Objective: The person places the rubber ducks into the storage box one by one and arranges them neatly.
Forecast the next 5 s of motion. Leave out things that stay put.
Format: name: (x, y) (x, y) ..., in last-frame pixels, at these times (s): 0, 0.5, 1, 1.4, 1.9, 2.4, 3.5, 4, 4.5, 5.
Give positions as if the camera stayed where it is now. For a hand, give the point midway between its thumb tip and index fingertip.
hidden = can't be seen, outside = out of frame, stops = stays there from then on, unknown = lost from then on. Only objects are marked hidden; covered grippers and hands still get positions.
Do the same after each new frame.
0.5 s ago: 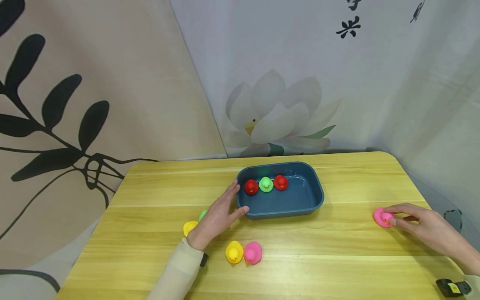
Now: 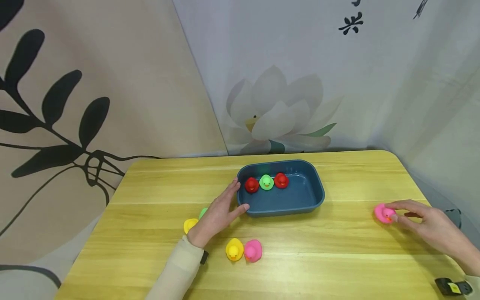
pink rubber duck: (385, 213) (381, 209) (373, 203) (366, 198) (355, 194) (343, 189) (314, 177) (306, 173) (302, 174) (299, 176)
right hand: (381, 212) (379, 208) (372, 201) (364, 199) (353, 194) (341, 188) (312, 176) (304, 173) (300, 174) (296, 175)

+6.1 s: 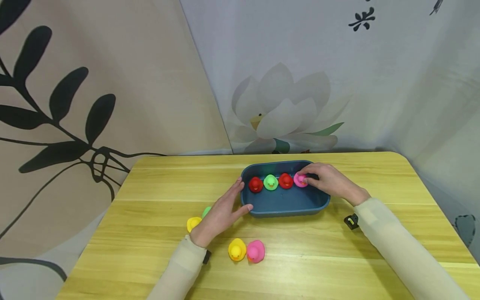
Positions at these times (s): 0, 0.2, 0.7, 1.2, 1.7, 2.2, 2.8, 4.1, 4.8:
right hand: (297, 178) (297, 179) (297, 179) (307, 176) (318, 188) (316, 191) (316, 191) unknown

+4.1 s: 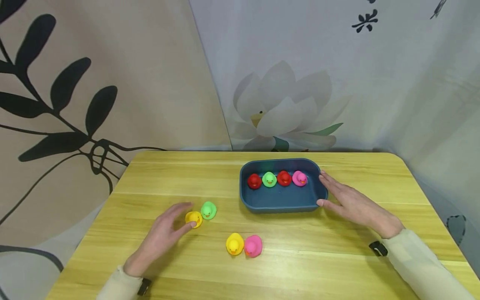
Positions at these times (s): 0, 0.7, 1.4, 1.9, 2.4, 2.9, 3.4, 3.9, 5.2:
yellow rubber duck: (193, 219) (194, 220) (196, 219) (210, 212) (226, 203) (241, 197) (252, 193) (254, 192) (256, 197)
left hand: (190, 214) (192, 222) (191, 219) (204, 212) (221, 204) (238, 199) (248, 194) (252, 194) (255, 198)

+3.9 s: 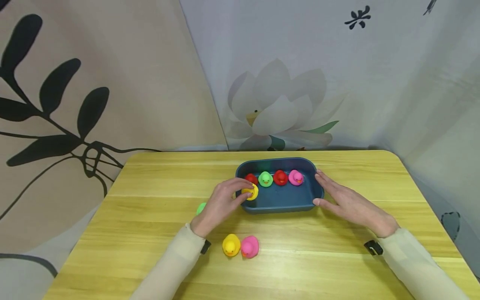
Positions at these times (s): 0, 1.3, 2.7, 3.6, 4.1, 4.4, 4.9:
left hand: (248, 194) (252, 197) (239, 187) (215, 192) (207, 204) (205, 209) (203, 212)

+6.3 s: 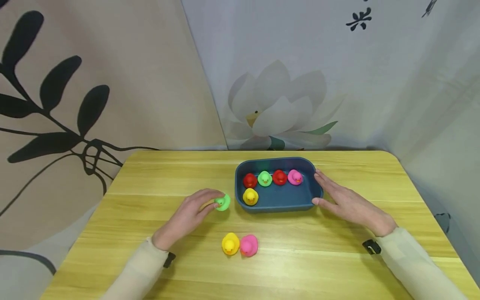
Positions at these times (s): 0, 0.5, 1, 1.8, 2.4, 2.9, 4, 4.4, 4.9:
green rubber duck: (222, 202) (232, 196) (241, 192) (257, 191) (263, 192) (265, 193) (267, 196) stops
left hand: (218, 202) (227, 197) (237, 194) (252, 191) (260, 192) (263, 193) (265, 196) (265, 197) (263, 192)

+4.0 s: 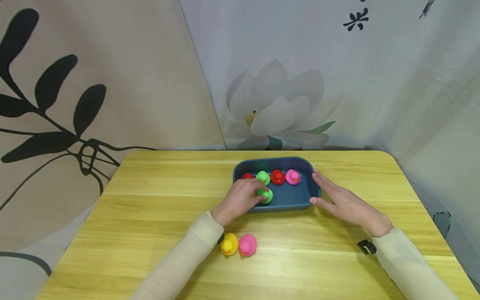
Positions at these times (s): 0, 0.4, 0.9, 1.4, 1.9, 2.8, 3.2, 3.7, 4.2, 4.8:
left hand: (263, 196) (263, 196) (261, 191) (249, 197) (240, 204) (228, 229) (227, 239) (228, 246) (226, 248) (227, 239)

